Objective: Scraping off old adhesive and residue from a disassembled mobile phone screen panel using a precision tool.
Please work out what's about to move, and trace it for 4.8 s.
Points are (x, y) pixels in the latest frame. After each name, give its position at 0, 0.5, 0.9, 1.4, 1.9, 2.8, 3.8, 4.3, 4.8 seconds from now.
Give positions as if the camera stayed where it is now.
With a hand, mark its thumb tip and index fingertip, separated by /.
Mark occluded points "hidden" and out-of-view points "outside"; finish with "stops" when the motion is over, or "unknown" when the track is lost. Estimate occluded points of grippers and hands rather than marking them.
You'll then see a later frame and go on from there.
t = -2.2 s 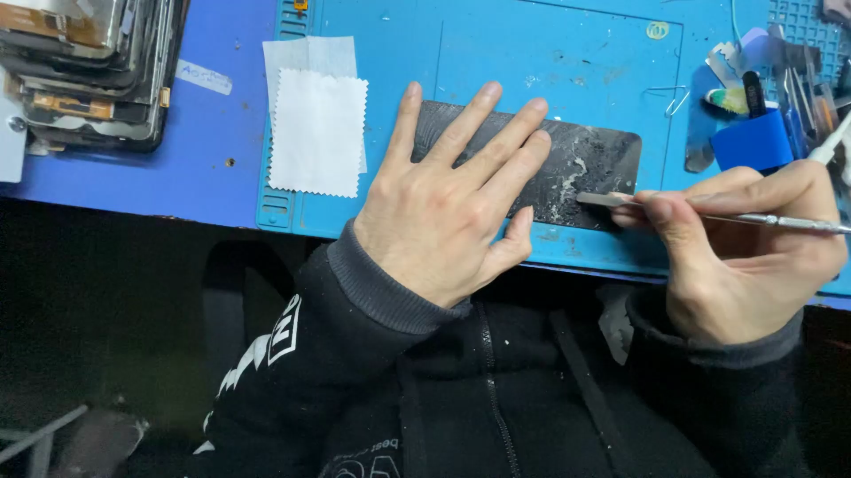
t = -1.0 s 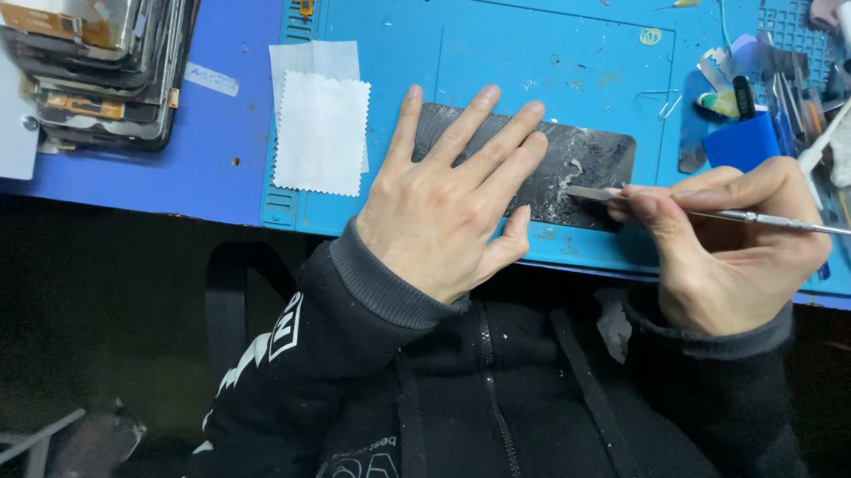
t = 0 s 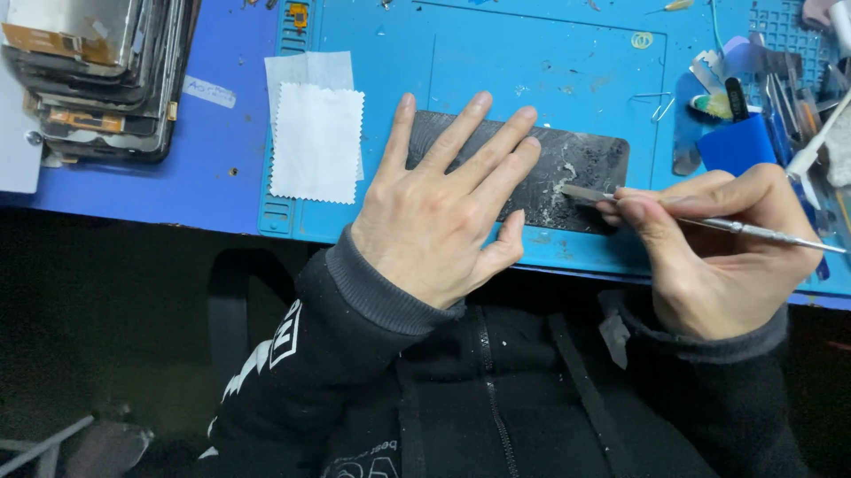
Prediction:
right hand: (641, 187)/(690, 208) (641, 186)/(692, 207) (635, 192)/(684, 204) (643, 186)/(690, 210) (638, 193)/(683, 207) (636, 192)/(680, 215) (634, 188)/(685, 205) (625, 192)/(670, 222) (633, 189)/(685, 211)

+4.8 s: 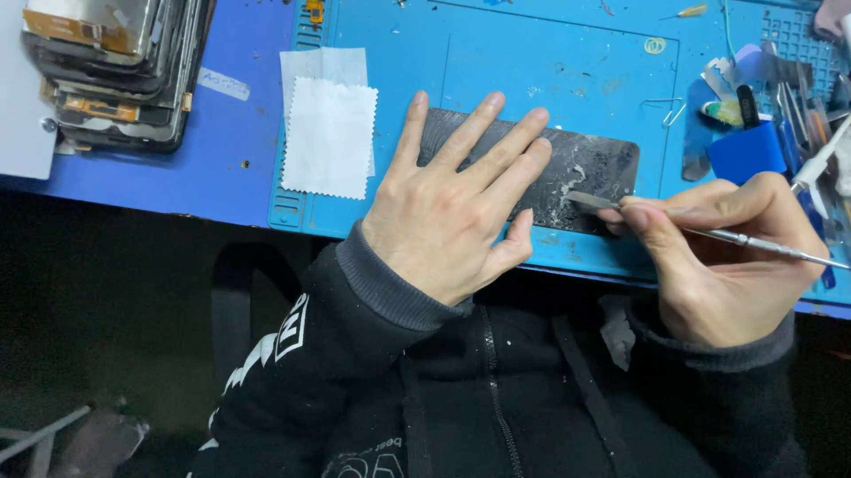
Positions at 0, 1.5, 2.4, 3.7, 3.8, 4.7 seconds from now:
silver metal scraper knife: (714, 234) (754, 216) (763, 219) (764, 220) (756, 219) (763, 224)
left hand: (524, 217)/(537, 145) (537, 216)/(555, 139) stops

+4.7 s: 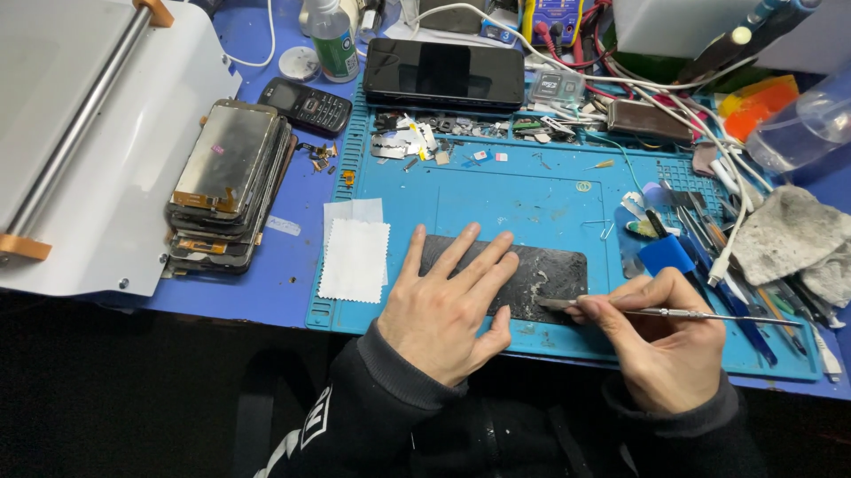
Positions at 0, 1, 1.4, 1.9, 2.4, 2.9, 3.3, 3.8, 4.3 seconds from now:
silver metal scraper knife: (666, 312) (667, 316) (668, 316) (660, 315) (670, 318) (661, 322) (644, 323) (629, 323) (637, 322)

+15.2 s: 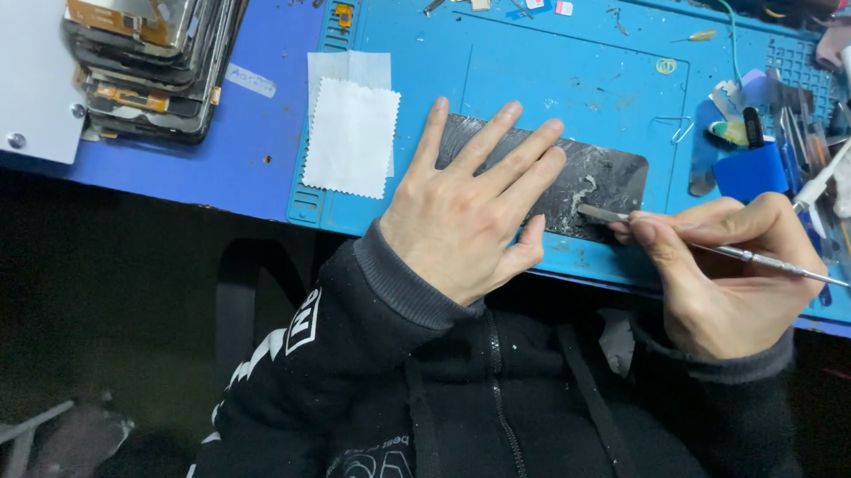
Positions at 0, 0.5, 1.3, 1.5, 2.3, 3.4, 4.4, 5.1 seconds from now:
silver metal scraper knife: (721, 250) (716, 250) (717, 246) (723, 251) (719, 255) (710, 260) (733, 220) (723, 230)
right hand: (650, 210)/(699, 239) (645, 213)/(702, 235) (646, 205)/(704, 229) (653, 209)/(700, 237) (646, 209)/(692, 244) (641, 214)/(695, 241) (659, 207)/(713, 203) (650, 213)/(703, 216)

